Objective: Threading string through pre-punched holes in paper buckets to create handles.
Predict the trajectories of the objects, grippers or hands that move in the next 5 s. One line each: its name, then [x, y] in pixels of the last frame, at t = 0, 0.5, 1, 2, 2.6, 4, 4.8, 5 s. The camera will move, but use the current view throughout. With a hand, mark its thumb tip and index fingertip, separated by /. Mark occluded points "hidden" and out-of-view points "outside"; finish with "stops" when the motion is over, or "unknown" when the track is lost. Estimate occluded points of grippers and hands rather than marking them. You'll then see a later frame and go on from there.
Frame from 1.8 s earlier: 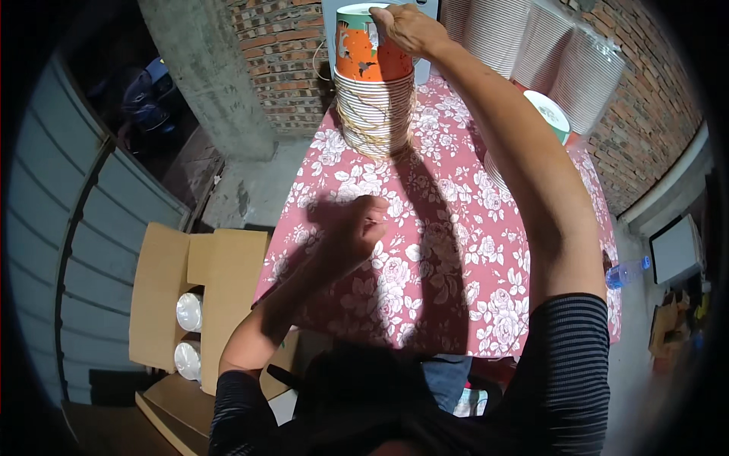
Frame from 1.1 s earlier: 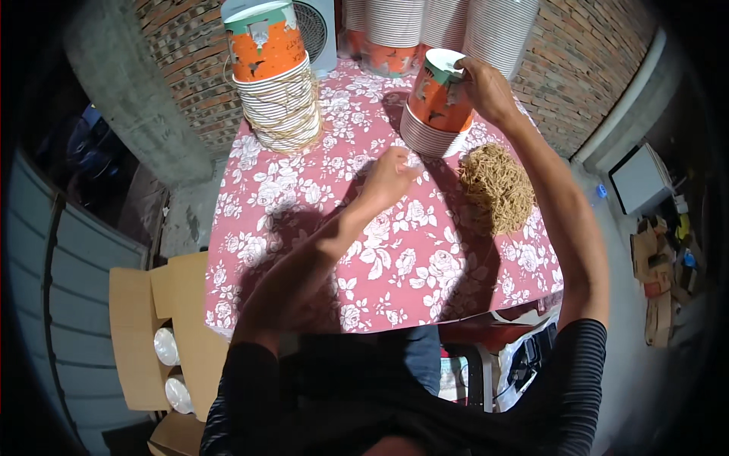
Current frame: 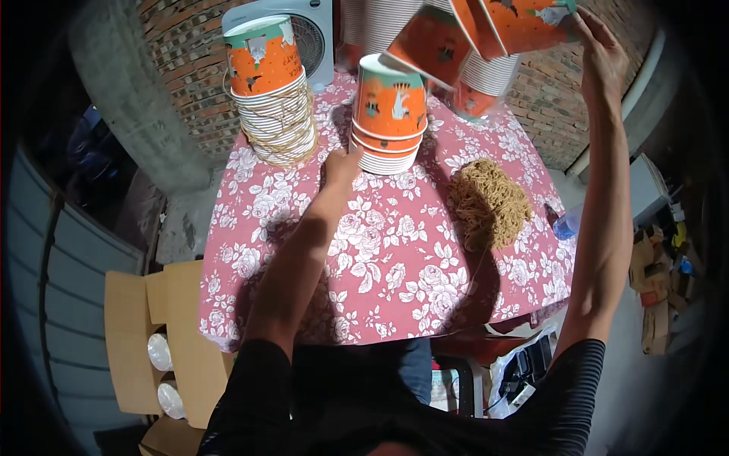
stack of orange paper buckets: [388, 123] [376, 134] [376, 134] [376, 134] [376, 134] hidden hidden hidden
orange paper bucket: [478, 27] [369, 123] [320, 269] [366, 400] [364, 409] [357, 402] [356, 409] [357, 409]
orange paper bucket: [527, 21] [447, 88] [423, 208] [414, 226] stops
orange paper bucket: [429, 48] [435, 76] [441, 107] [441, 107] [441, 107] hidden hidden hidden
piece of twine: [476, 269] [476, 269] [476, 269] [476, 269] [471, 267] [408, 378] [414, 371] [417, 371]
left hand: [355, 146]/[351, 148] [367, 136]/[377, 122] [266, 263]/[300, 257] [343, 412]/[356, 410] [363, 422]/[367, 412] [366, 414]/[367, 396] [350, 408]/[347, 397] [353, 411]/[349, 401]
right hand: [574, 16]/[574, 7] [525, 88]/[522, 71] [455, 230]/[445, 221] [477, 323]/[477, 310] [459, 315]/[459, 313] [408, 402]/[411, 398] [387, 416]/[391, 414] [388, 415]/[393, 414]

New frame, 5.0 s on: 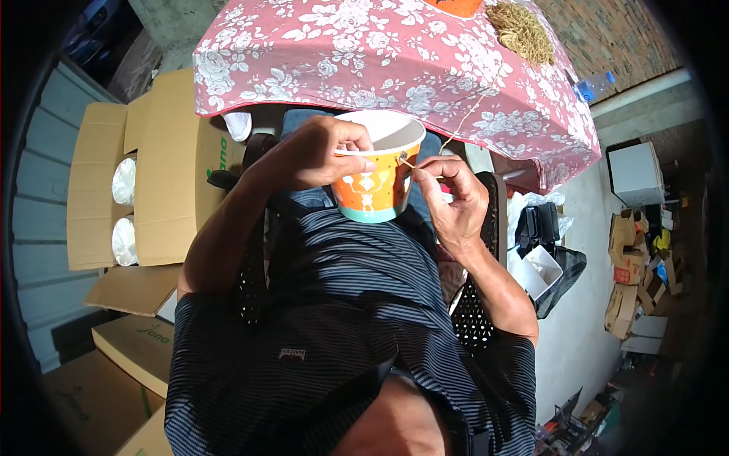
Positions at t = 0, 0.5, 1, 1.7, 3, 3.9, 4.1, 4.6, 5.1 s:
orange paper bucket: [372, 169] [373, 169] [374, 169] [362, 155] [363, 151] stops
piece of twine: [449, 137] [448, 137] [447, 139] [440, 143] [426, 165] [414, 188] stops
left hand: [367, 168]/[362, 157] [369, 170]/[365, 159] [372, 172]/[370, 160] [385, 173]/[392, 170] [408, 181]/[404, 189] [406, 199]/[413, 183] [408, 198]/[412, 184] [405, 188]/[409, 182] [406, 183]/[403, 178]
right hand: [418, 174]/[426, 172] [417, 177]/[427, 174] [414, 176]/[424, 173] [408, 183]/[416, 177] [426, 199]/[428, 187] [415, 199]/[416, 202] [422, 193]/[419, 199] [419, 190]/[414, 189] [420, 198]/[420, 192]

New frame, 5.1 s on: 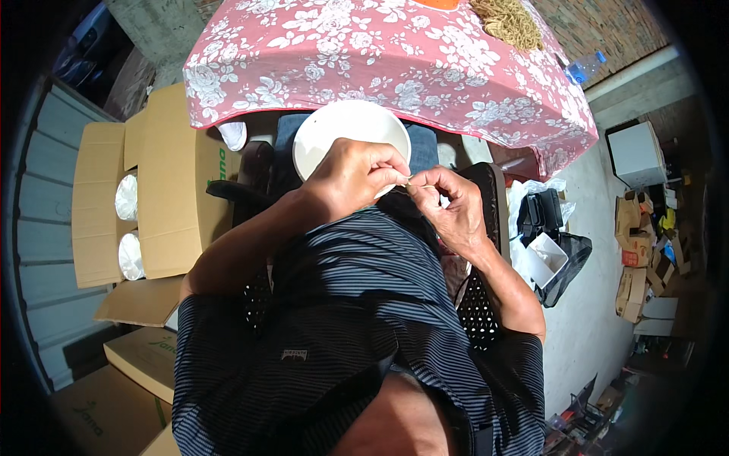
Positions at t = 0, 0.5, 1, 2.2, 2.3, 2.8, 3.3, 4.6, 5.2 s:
orange paper bucket: [351, 146] [351, 148] [349, 148] [364, 145] [391, 151] [381, 158] [344, 155] [370, 152] [363, 164]
piece of twine: [408, 181] [410, 185] [409, 182] [450, 184] [466, 180] [472, 173] hidden [450, 176] [420, 195]
left hand: [399, 179]/[396, 174] [404, 181]/[401, 189] [400, 179]/[401, 179] [397, 196]/[423, 175] [396, 195]/[426, 173] [326, 160]/[328, 161] [365, 149]/[382, 127] [399, 212]/[381, 202] [377, 175]/[372, 164]
right hand: [414, 192]/[414, 187] [415, 191]/[417, 183] [415, 188]/[421, 188] [473, 187]/[468, 186] [494, 179]/[487, 180] [483, 189]/[484, 160] [377, 204]/[384, 194] [515, 140]/[509, 119] [465, 168]/[458, 162]

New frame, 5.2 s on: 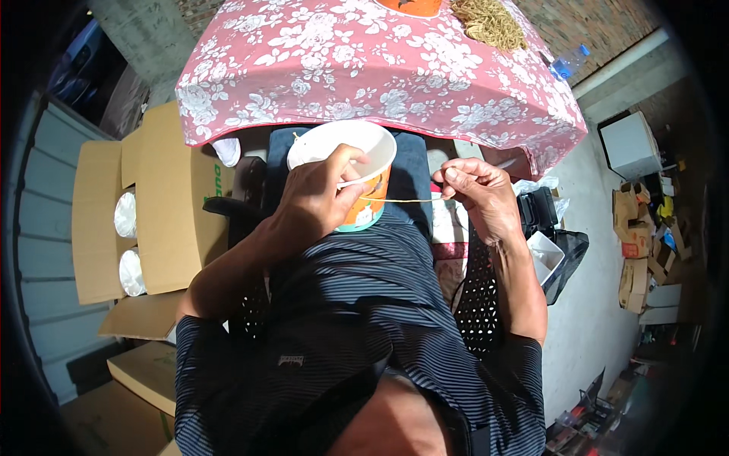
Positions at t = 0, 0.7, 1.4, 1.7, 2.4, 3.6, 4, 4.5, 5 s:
orange paper bucket: [351, 173] [356, 178] [357, 180] [357, 179] [348, 174] [335, 234] [329, 203] [346, 212] [344, 214]
piece of twine: [408, 201] [379, 206] [389, 202] [392, 202] [392, 202] [392, 174] [390, 223] [412, 163] [406, 165]
left hand: [365, 184]/[359, 173] [343, 172]/[358, 155] [349, 184]/[361, 169] [352, 187]/[363, 169] [372, 185]/[381, 173] [337, 165]/[341, 167] [406, 136]/[402, 132] [406, 155]/[395, 162] [402, 156]/[382, 168]
right hand: [451, 172]/[444, 166] [408, 181]/[414, 170] [396, 186]/[404, 178] [397, 184]/[404, 178] [393, 186]/[401, 183] [409, 158]/[404, 152] [400, 182]/[401, 177] [438, 158]/[438, 158] [423, 175]/[412, 164]

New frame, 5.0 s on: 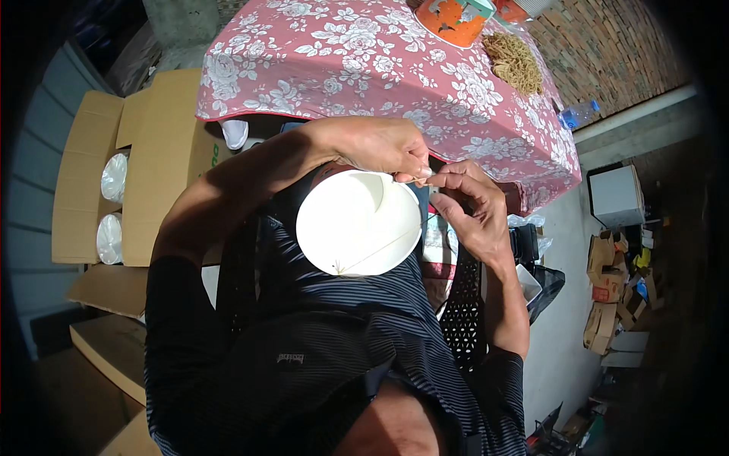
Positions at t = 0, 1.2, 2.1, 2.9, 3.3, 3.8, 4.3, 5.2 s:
piece of twine: [426, 185] [423, 201] [419, 199] [415, 190] stops
left hand: [424, 176]/[403, 183] [417, 186]/[414, 170] [415, 199]/[422, 179] [412, 181]/[414, 177] [413, 174]/[414, 170] [411, 181]/[412, 168] [408, 180]/[413, 176] [410, 177]/[402, 180]
right hand: [439, 197]/[431, 185] [426, 203]/[427, 201] [423, 206]/[421, 202] [414, 194]/[416, 190] [411, 193]/[416, 186] [419, 190]/[423, 190] [418, 196]/[424, 194] [413, 198]/[419, 190]

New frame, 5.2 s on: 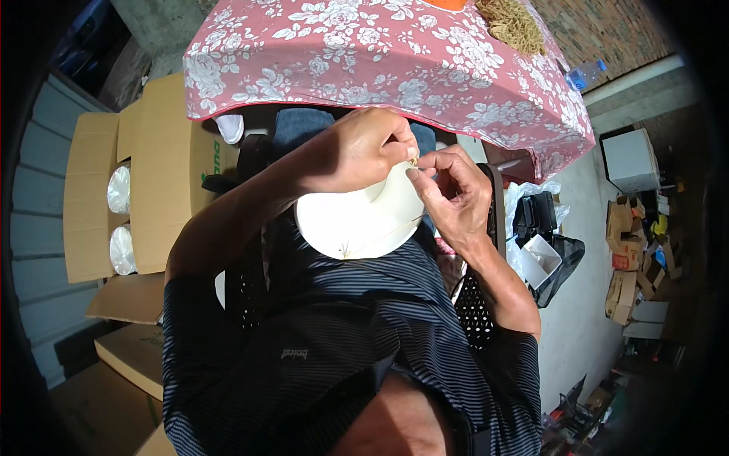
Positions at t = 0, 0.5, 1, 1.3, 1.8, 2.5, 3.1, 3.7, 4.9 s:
orange paper bucket: [360, 207] [359, 206] [359, 205] [361, 207] [368, 214] [345, 162] [328, 70] hidden hidden
orange paper bucket: [445, 5] [445, 5] [445, 5] [445, 5] [445, 5] [445, 5] [445, 5] [445, 5] outside
piece of twine: [415, 163] [419, 161] [428, 158] [433, 159] [442, 176] [369, 220] [367, 101] hidden hidden
left hand: [408, 151]/[401, 155] [409, 151]/[399, 146] [402, 143]/[391, 142] [414, 147]/[417, 138] [409, 172]/[408, 165] [330, 107]/[334, 100] [288, 38]/[294, 31] [251, 26]/[248, 27] [382, 4]/outside
right hand: [414, 174]/[420, 165] [422, 168]/[422, 166] [442, 161]/[435, 161] [448, 157]/[441, 157] [451, 176]/[448, 191] [387, 193]/[383, 193] [388, 134]/[384, 121] unknown

